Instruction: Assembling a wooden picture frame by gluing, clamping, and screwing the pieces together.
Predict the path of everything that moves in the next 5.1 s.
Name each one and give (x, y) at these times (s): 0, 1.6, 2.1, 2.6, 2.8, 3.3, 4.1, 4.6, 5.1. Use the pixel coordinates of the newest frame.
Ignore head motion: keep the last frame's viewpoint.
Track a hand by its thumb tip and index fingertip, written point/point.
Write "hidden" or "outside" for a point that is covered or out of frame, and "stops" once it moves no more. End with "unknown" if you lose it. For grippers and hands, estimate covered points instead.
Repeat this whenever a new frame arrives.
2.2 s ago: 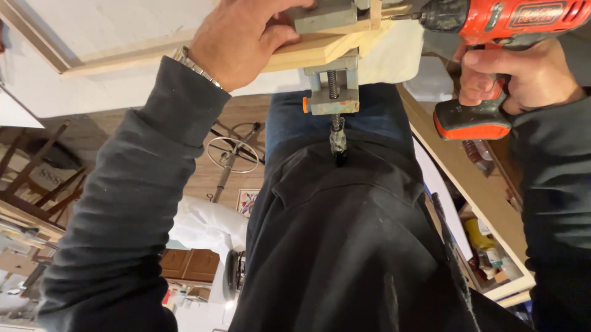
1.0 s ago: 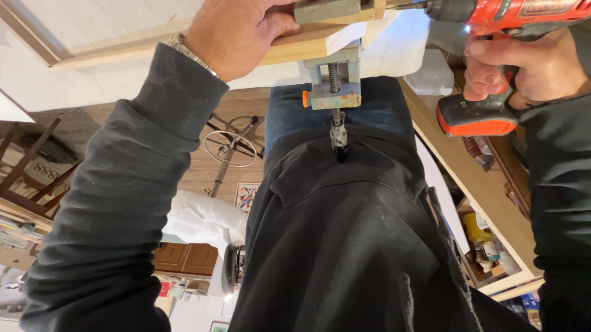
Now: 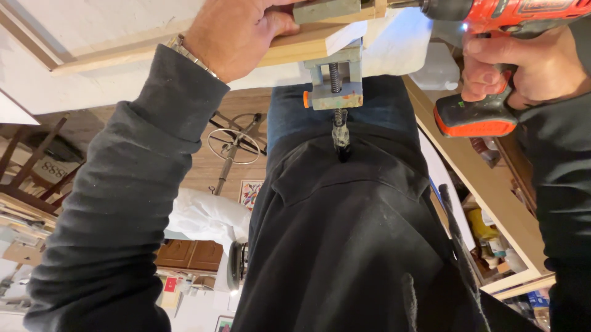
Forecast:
orange cordless drill: (506, 31) outside outside stops
black and orange screwdriver: hidden hidden hidden (558, 2) (461, 51) (437, 15) (429, 7) (407, 16) (410, 22)
wooden picture frame: (148, 52) (147, 3) outside (54, 18) (88, 5) (153, 13) (142, 11) (136, 8) (130, 8)
left hand: (290, 22)/(303, 2) (139, 33)/(137, 20) (129, 37)/(123, 18) (197, 13)/outside (248, 3)/outside (259, 29)/(251, 21) (253, 28)/(254, 20) (246, 28)/(250, 18) (247, 35)/(247, 20)
right hand: (475, 44)/(480, 49) outside unknown

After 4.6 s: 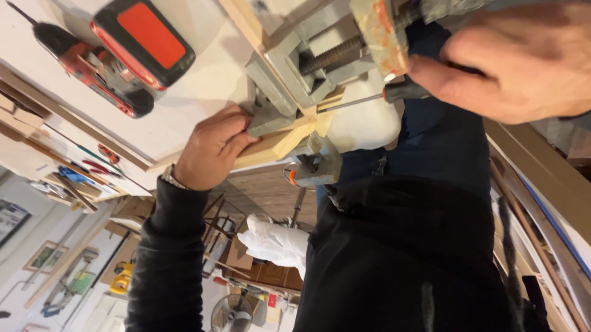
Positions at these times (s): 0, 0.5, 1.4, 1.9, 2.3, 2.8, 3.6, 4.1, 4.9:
black and orange screwdriver: (392, 93) (398, 96) (407, 99) (408, 88) (417, 78) (410, 81) (434, 95) (428, 95) (430, 79)
wooden picture frame: (171, 160) (169, 159) (166, 156) (164, 162) (161, 167) (160, 166) (158, 168) (162, 166) (162, 166)
left hand: (251, 136)/(252, 127) (253, 140)/(250, 130) (254, 142)/(249, 129) (253, 137)/(245, 128) (250, 137)/(244, 129) (250, 135)/(244, 130) (254, 149)/(244, 143) stops
right hand: (433, 81)/(459, 61) (434, 101)/(421, 69) (441, 104)/(434, 73) (437, 118)/(437, 93) (444, 66)/(469, 62) (440, 84)/(425, 64) (463, 84)/(458, 71) (447, 103)/(441, 63) (461, 98)/(463, 70)

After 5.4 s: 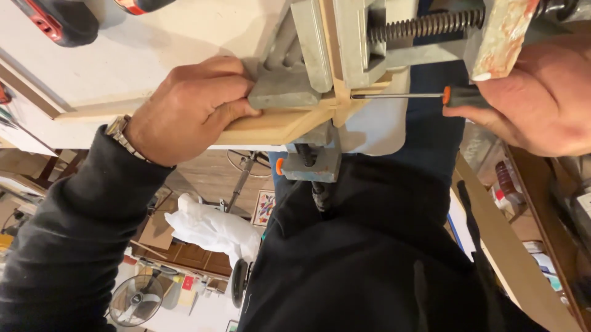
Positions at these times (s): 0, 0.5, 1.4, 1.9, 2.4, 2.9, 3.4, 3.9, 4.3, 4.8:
orange cordless drill: (74, 17) (74, 17) (74, 17) (74, 17) outside (462, 203) (521, 144) (509, 116) (509, 119) (516, 121)
black and orange screwdriver: (452, 96) (451, 104) (486, 115) hidden hidden hidden hidden hidden hidden hidden
wooden picture frame: (129, 108) (138, 110) (100, 112) (141, 102) (176, 93) (140, 92) (122, 98) (113, 101) (115, 97) (114, 95)
left hand: (257, 113)/(246, 100) (261, 117)/(249, 105) (256, 105)/(235, 95) (285, 82)/(288, 63) (310, 56)/(321, 11) (284, 77)/(282, 74) (286, 84)/(266, 77) (287, 87)/(269, 80) (289, 87)/(268, 80) (288, 90)/(273, 84)
right hand: (459, 114)/(470, 82) (463, 107)/(481, 94) (513, 139)/(507, 117) unknown

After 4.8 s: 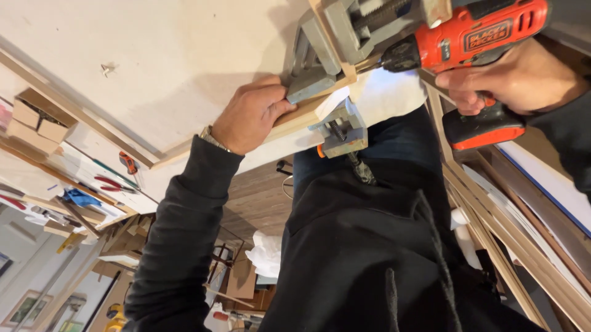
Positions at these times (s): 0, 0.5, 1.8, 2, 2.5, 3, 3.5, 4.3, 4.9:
orange cordless drill: (478, 60) (482, 61) (484, 67) (484, 67) (485, 68) (485, 68) (483, 66) (487, 70) (508, 124)
wooden picture frame: (187, 148) (186, 153) (189, 151) (188, 150) (188, 151) (189, 151) (188, 150) (189, 152) (161, 144)
right hand: (442, 83)/(447, 87) (451, 81)/(447, 76) (454, 86)/(443, 94) (455, 86)/(445, 93) (450, 87)/(453, 89) (450, 88)/(449, 92) (450, 88)/(458, 92) (452, 99)/(478, 99) (492, 128)/(481, 126)

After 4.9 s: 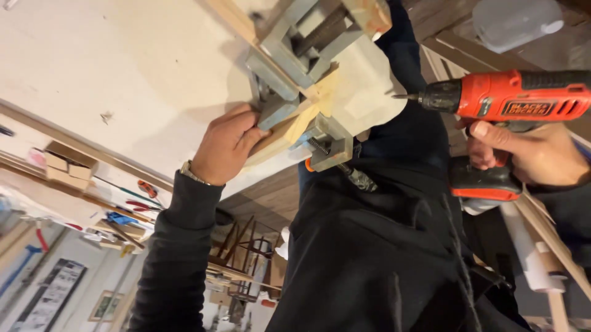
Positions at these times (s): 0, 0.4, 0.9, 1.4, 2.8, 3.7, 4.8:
orange cordless drill: (499, 120) (491, 121) (478, 132) (179, 71) (136, 41) stops
gray metal corner clamp: (291, 78) (291, 78) (291, 78) (291, 78) (291, 78) (318, 30) hidden
wooden picture frame: (157, 180) (156, 175) (182, 189) (228, 157) stops
left hand: (264, 131)/(259, 126) (263, 130)/(258, 124) (253, 132)/(252, 122) (231, 149)/(222, 138) (260, 151)/(241, 122) (250, 146)/(235, 110) (362, 187)/(353, 166)
right hand: (477, 128)/(468, 126) (470, 132)/(456, 127) (437, 176)/(440, 150) (186, 81)/(135, 59) (409, 67)/(403, 45) (357, 132)/(373, 150) unknown

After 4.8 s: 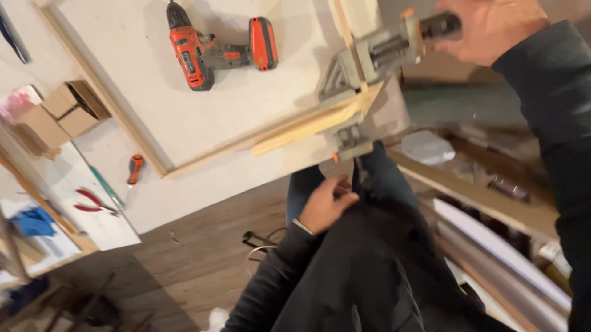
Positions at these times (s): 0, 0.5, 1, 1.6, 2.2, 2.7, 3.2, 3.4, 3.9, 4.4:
gray metal corner clamp: hidden (358, 73) (346, 76) (355, 66) (351, 64) stops
mitered pine wood block: (307, 129) (307, 129) (307, 129) (307, 129) (307, 129) (307, 129) (307, 129) (307, 129) (303, 110) (295, 109)
wooden picture frame: (245, 145) (245, 145) (245, 145) (245, 145) (245, 145) (245, 145) (245, 145) (245, 145) (229, 120) (198, 112)
left hand: (354, 196)/(347, 180) (375, 172)/(365, 169) (381, 177)/(378, 169) (373, 184)/(365, 180) (377, 180)/(358, 183) (348, 179)/(372, 185) (352, 174)/(372, 188) (324, 182)/(334, 185) (299, 126)/(282, 100) (271, 115)/(262, 93)

